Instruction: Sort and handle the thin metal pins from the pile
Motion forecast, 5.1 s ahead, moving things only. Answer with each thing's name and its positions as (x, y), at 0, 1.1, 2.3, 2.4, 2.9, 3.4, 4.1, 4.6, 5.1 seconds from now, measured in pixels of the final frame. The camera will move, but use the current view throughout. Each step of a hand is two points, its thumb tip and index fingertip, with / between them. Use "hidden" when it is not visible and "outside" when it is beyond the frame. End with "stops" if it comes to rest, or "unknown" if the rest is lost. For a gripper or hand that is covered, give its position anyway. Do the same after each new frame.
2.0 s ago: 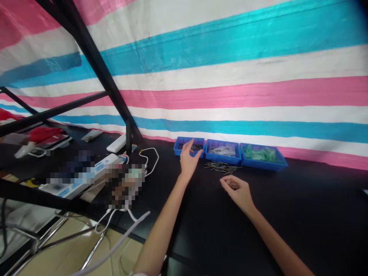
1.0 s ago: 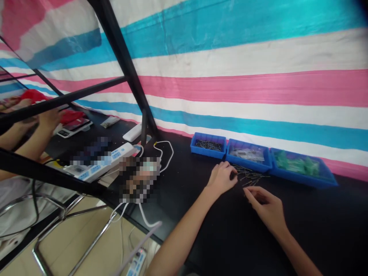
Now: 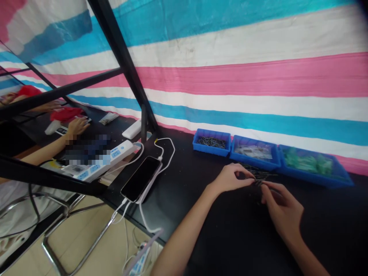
thin metal pin: hidden hidden hidden hidden hidden (254, 185) (270, 192) (263, 186) (267, 195)
left hand: (255, 181)/(256, 179) (262, 188)/(258, 185) (229, 154)/(230, 148) (235, 161)/(236, 158) (250, 189)/(249, 185) (255, 185)/(251, 187) (277, 199)/(272, 196) (265, 185)/(262, 182) (270, 201)/(264, 196)
right hand: (262, 188)/(263, 181) (259, 192)/(256, 191) (260, 190)/(264, 180) (260, 191)/(269, 178) (260, 192)/(258, 185) (259, 193)/(255, 188) (276, 192)/(273, 177) (264, 194)/(259, 189) (271, 194)/(266, 192)

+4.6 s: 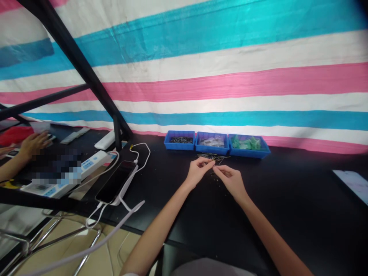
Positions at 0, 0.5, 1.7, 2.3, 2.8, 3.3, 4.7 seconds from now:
left hand: (213, 163)/(213, 162) (217, 173)/(216, 172) (213, 172)/(218, 168) (212, 170)/(211, 170) (217, 169)/(217, 166) (217, 167)/(218, 165) (202, 150)/(199, 145)
right hand: (214, 170)/(213, 168) (217, 168)/(216, 168) (216, 172)/(219, 161) (216, 170)/(217, 169) (219, 167)/(218, 165) (216, 171)/(213, 172) (221, 168)/(219, 165)

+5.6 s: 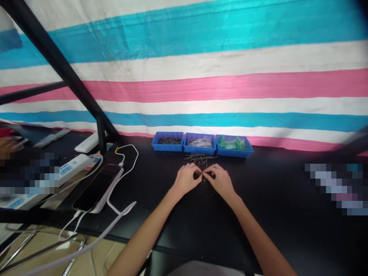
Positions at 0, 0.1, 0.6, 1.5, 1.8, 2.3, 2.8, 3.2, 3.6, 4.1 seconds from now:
thin metal pin: (202, 174) (202, 172) (202, 168) (196, 163) (181, 151) hidden hidden hidden hidden hidden
left hand: (200, 176)/(201, 175) (201, 174)/(201, 173) (201, 168)/(202, 167) (196, 164)/(196, 163) (183, 152)/(181, 149) (186, 144)/(183, 133) (198, 167)/(198, 166) (198, 169)/(197, 168) (200, 170)/(199, 169) (202, 170)/(200, 167)

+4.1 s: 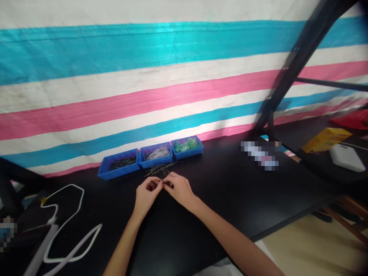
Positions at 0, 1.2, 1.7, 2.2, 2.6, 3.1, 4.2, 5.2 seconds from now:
thin metal pin: (162, 181) (159, 181) (131, 168) hidden hidden hidden hidden hidden
left hand: (162, 183)/(160, 180) (158, 183)/(159, 181) (131, 168)/(131, 167) (153, 177)/(152, 174) (157, 186)/(161, 185) (160, 182)/(161, 182) (156, 181)/(158, 182) (156, 185)/(157, 182)
right hand: (164, 185)/(163, 185) (161, 183)/(161, 184) (168, 178)/(165, 175) (172, 179)/(172, 170) (173, 180)/(173, 178) (167, 180)/(165, 180) (155, 191)/(156, 189) (159, 184)/(159, 182)

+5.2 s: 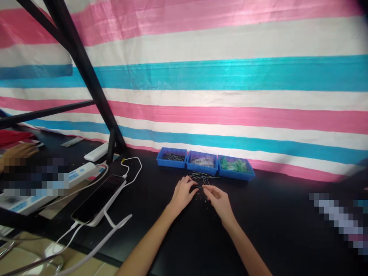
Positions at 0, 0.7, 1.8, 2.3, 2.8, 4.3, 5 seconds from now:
thin metal pin: hidden (204, 184) (207, 189) (183, 160) hidden hidden hidden
left hand: (198, 189)/(198, 186) (203, 187)/(203, 186) (208, 194)/(207, 193) (185, 163)/(181, 160) (201, 185)/(202, 181) (207, 195)/(209, 186) (207, 194)/(211, 192)
right hand: (204, 189)/(202, 187) (207, 185)/(205, 184) (209, 185)/(206, 185) (215, 182)/(213, 180) (211, 187)/(208, 183) (211, 190)/(208, 180) (212, 189)/(207, 184)

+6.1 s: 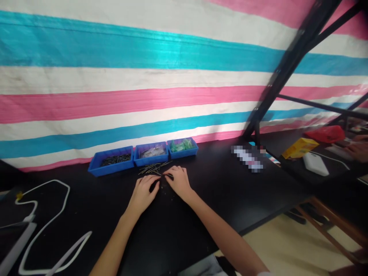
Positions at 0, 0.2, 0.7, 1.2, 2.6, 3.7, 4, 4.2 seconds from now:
thin metal pin: hidden (161, 177) (160, 176) (157, 178) (139, 169) hidden hidden hidden
left hand: (159, 183)/(162, 179) (159, 182)/(162, 179) (160, 180)/(163, 180) (158, 180)/(156, 177) (138, 170)/(137, 167) (149, 177)/(149, 185) (154, 180)/(153, 183) (155, 181)/(156, 184)
right hand: (167, 176)/(164, 175) (167, 176)/(163, 174) (162, 173)/(162, 167) (158, 175)/(157, 169) (161, 173)/(158, 173) (150, 190)/(146, 187) (161, 178)/(157, 176) (166, 175)/(162, 173)

